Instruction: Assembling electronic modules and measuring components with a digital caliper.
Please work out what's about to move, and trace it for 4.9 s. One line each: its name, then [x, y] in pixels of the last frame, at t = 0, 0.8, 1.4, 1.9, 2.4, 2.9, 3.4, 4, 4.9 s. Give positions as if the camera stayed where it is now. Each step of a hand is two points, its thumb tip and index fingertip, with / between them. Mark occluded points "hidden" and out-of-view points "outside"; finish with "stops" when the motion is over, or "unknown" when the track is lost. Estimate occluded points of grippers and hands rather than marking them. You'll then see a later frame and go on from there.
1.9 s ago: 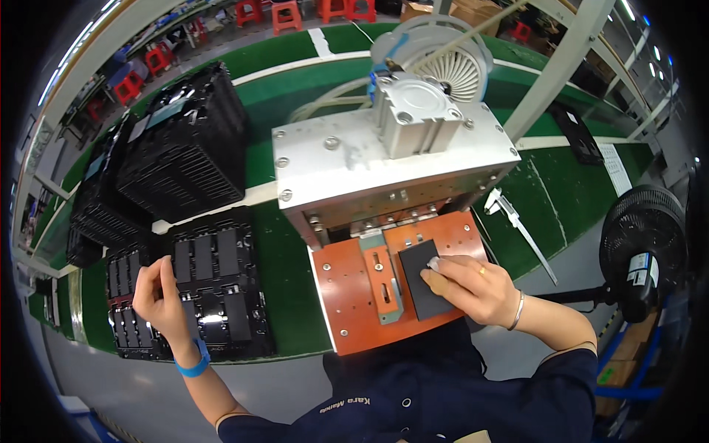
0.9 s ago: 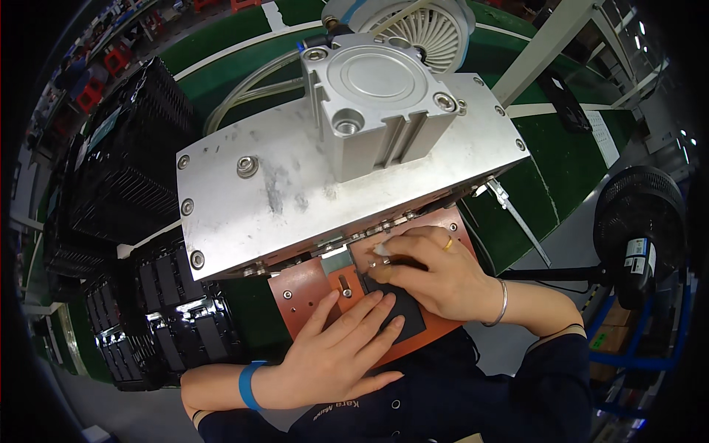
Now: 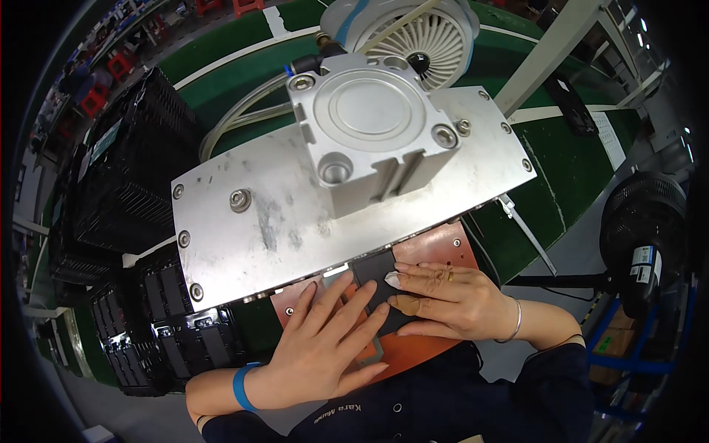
flat black battery cell: [383, 290] [389, 320] [386, 307] [386, 289] [188, 353] stops
flat black battery cell: [215, 346] [215, 346] [215, 346] [215, 346] [215, 346] [215, 346] [214, 349] [398, 316] [396, 319]
flat black battery cell: [174, 356] [174, 356] [174, 356] [174, 356] [174, 356] [174, 352] [173, 350] [200, 284] hidden
left hand: [382, 367]/[383, 311] [381, 372]/[384, 317] [375, 363]/[381, 316] [372, 352]/[370, 325] [198, 347]/[198, 345] [183, 352]/[168, 353] [178, 350]/[169, 358] [201, 280]/[199, 291] [391, 391]/[401, 352]
right hand: [407, 331]/[399, 301] [406, 335]/[403, 305] [403, 333]/[398, 310] [408, 298]/[411, 265] [320, 391]/[303, 371] [224, 336]/[220, 330] [224, 346]/[216, 334] [422, 312]/[409, 301] [406, 292]/[380, 283]

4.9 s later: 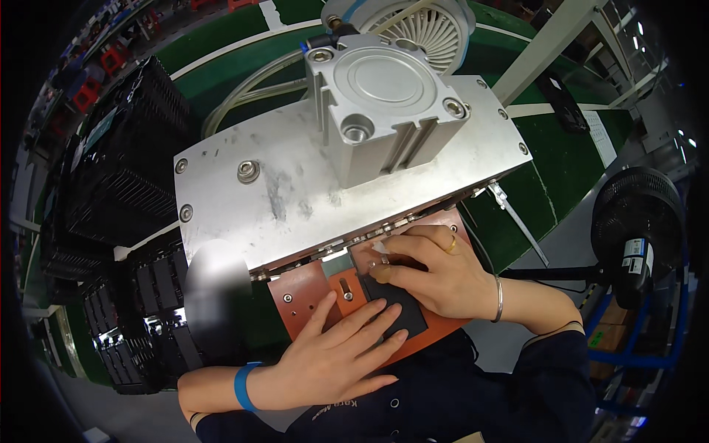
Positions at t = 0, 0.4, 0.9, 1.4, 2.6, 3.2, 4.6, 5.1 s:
flat black battery cell: [394, 306] [391, 305] [381, 276] [382, 290] [401, 292] [361, 305] [322, 321] [343, 331]
silver digital caliper: [511, 210] [511, 210] [511, 210] [511, 210] [511, 210] [511, 210] [504, 206] [491, 252]
left hand: [390, 381]/[399, 340] [382, 382]/[392, 339] [379, 363]/[380, 302] [377, 360]/[383, 309] [371, 326]/[358, 311] [363, 302]/[361, 290] [310, 307]/[308, 301] [334, 318]/[331, 319]
right hand: [403, 279]/[378, 269] [407, 302]/[394, 279] [399, 319]/[397, 285] [400, 322]/[399, 293] [419, 300]/[420, 247] [411, 341]/[404, 313] [507, 213]/[510, 197] [486, 272]/[503, 226]

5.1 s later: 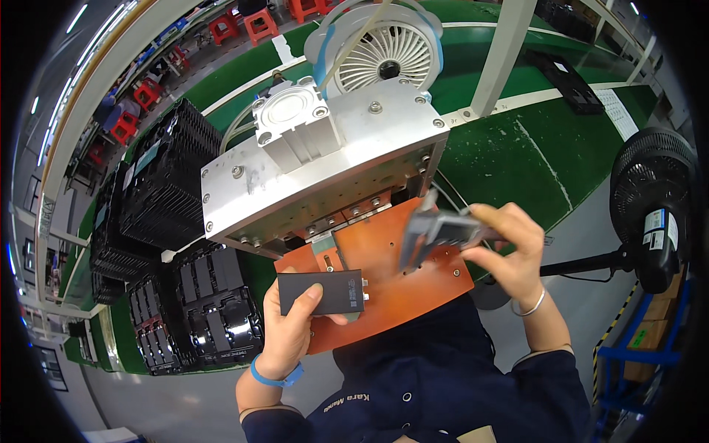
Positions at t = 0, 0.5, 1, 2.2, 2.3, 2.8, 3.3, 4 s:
flat black battery cell: [320, 292] [321, 294] [320, 294] [196, 321] [184, 321] [203, 330] stops
flat black battery cell: [229, 268] [229, 268] [229, 268] [229, 268] [229, 268] [229, 268] [227, 265] [350, 295]
silver digital caliper: [465, 230] [428, 239] [427, 239] [499, 195] [512, 187] [499, 187] [484, 191] [484, 191]
left hand: [317, 284]/[317, 287] [317, 285]/[318, 289] [317, 284]/[313, 291] [205, 315]/[197, 299] [189, 330]/[182, 313] [210, 344]/[204, 335] [245, 257]/[223, 265] [340, 302]/[333, 305]
right hand: [464, 250]/[474, 204] [428, 264]/[432, 218] [426, 265]/[430, 218] [507, 208]/[516, 173] [517, 191]/[523, 167] [500, 180]/[505, 167] [503, 187]/[506, 167] [362, 285]/[368, 297]

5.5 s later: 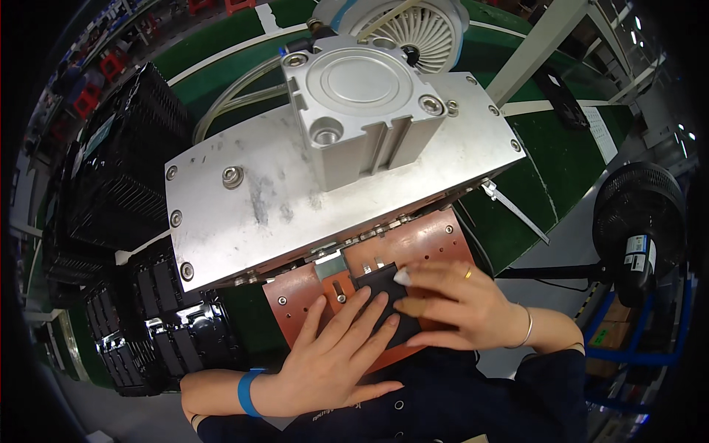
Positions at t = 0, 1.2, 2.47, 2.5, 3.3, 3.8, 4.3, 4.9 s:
flat black battery cell: [187, 349] [187, 349] [187, 349] [187, 349] [183, 351] [119, 373] stops
flat black battery cell: [167, 352] [167, 352] [167, 352] [167, 352] [159, 357] [105, 381] [110, 375] [110, 375]
flat black battery cell: [388, 305] [382, 297] [214, 344] [214, 344] [213, 343] [136, 364] [128, 368] [128, 368]
black plastic six-slot tray: [177, 313] [177, 313] [177, 313] [177, 313] [174, 315] [108, 341] stops
left hand: [397, 386]/[390, 322] [390, 368]/[378, 318] [205, 344]/[190, 330] [193, 344]/[178, 332] [142, 348]/[139, 342] [96, 375]/[90, 361] [103, 356]/[101, 349] [91, 345]/[87, 343]
right hand: [414, 329]/[402, 300] [395, 321]/[386, 298] [421, 269]/[427, 260] [422, 269]/[428, 261] [419, 289]/[426, 281] [419, 285]/[427, 279] [418, 284]/[429, 277] [407, 298]/[411, 290]

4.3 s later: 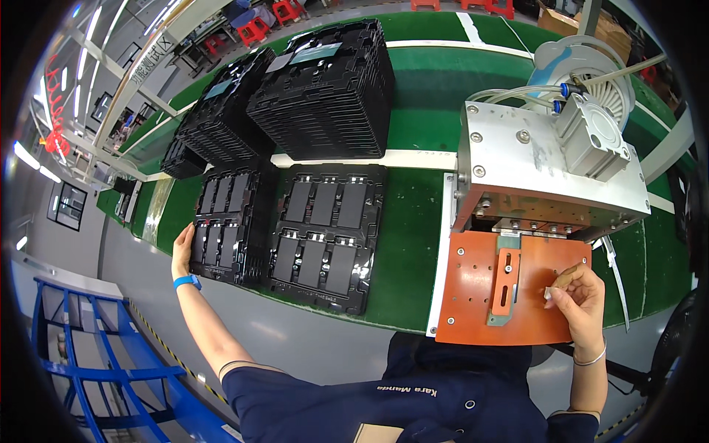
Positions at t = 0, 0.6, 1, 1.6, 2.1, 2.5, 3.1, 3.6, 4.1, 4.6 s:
flat black battery cell: [351, 205] [351, 205] [351, 205] [388, 227] [437, 257] [493, 291] [528, 292] [525, 296] [527, 294] [529, 287]
flat black battery cell: [298, 202] [298, 202] [298, 202] [296, 194] [287, 186] [360, 238] [363, 245] stops
left hand: [193, 228]/[195, 222] [191, 212]/[187, 209] [305, 201]/[283, 200] [305, 198]/[285, 195] [289, 193]/[287, 195] [357, 236]/[343, 241] [484, 368]/[520, 311] [481, 366]/[513, 319] [482, 363]/[513, 319] [484, 365]/[514, 311]
right hand: [551, 290]/[559, 288] [545, 292]/[550, 287] [356, 216]/[353, 210] [348, 201]/[343, 195] [344, 206]/[345, 197] [518, 295]/[505, 281] [535, 287]/[534, 266] [528, 286]/[525, 260] [530, 283]/[524, 264] [518, 334]/[530, 303]

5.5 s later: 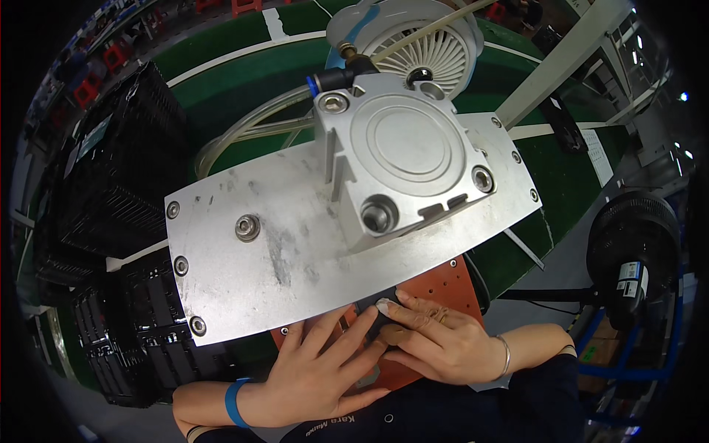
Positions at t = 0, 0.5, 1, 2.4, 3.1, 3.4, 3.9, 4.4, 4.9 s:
flat black battery cell: [379, 318] [385, 312] [116, 321] [141, 305] stops
flat black battery cell: [207, 338] [207, 338] [207, 338] [389, 340] [402, 337] [395, 340] [391, 338] [381, 309] [381, 315]
left hand: [382, 395]/[377, 347] [366, 371]/[362, 350] [123, 309]/[122, 301] [329, 409]/[320, 377] [405, 413]/[414, 357] [401, 415]/[409, 357] [390, 423]/[394, 355] [384, 402]/[381, 333] [387, 404]/[383, 341]
right hand: [394, 351]/[383, 329] [410, 323]/[411, 285] [256, 373]/[237, 362] [421, 330]/[402, 322] [407, 313]/[391, 299] [404, 317]/[385, 306] [411, 381]/[405, 345] [394, 351]/[391, 313] [398, 350]/[395, 319]

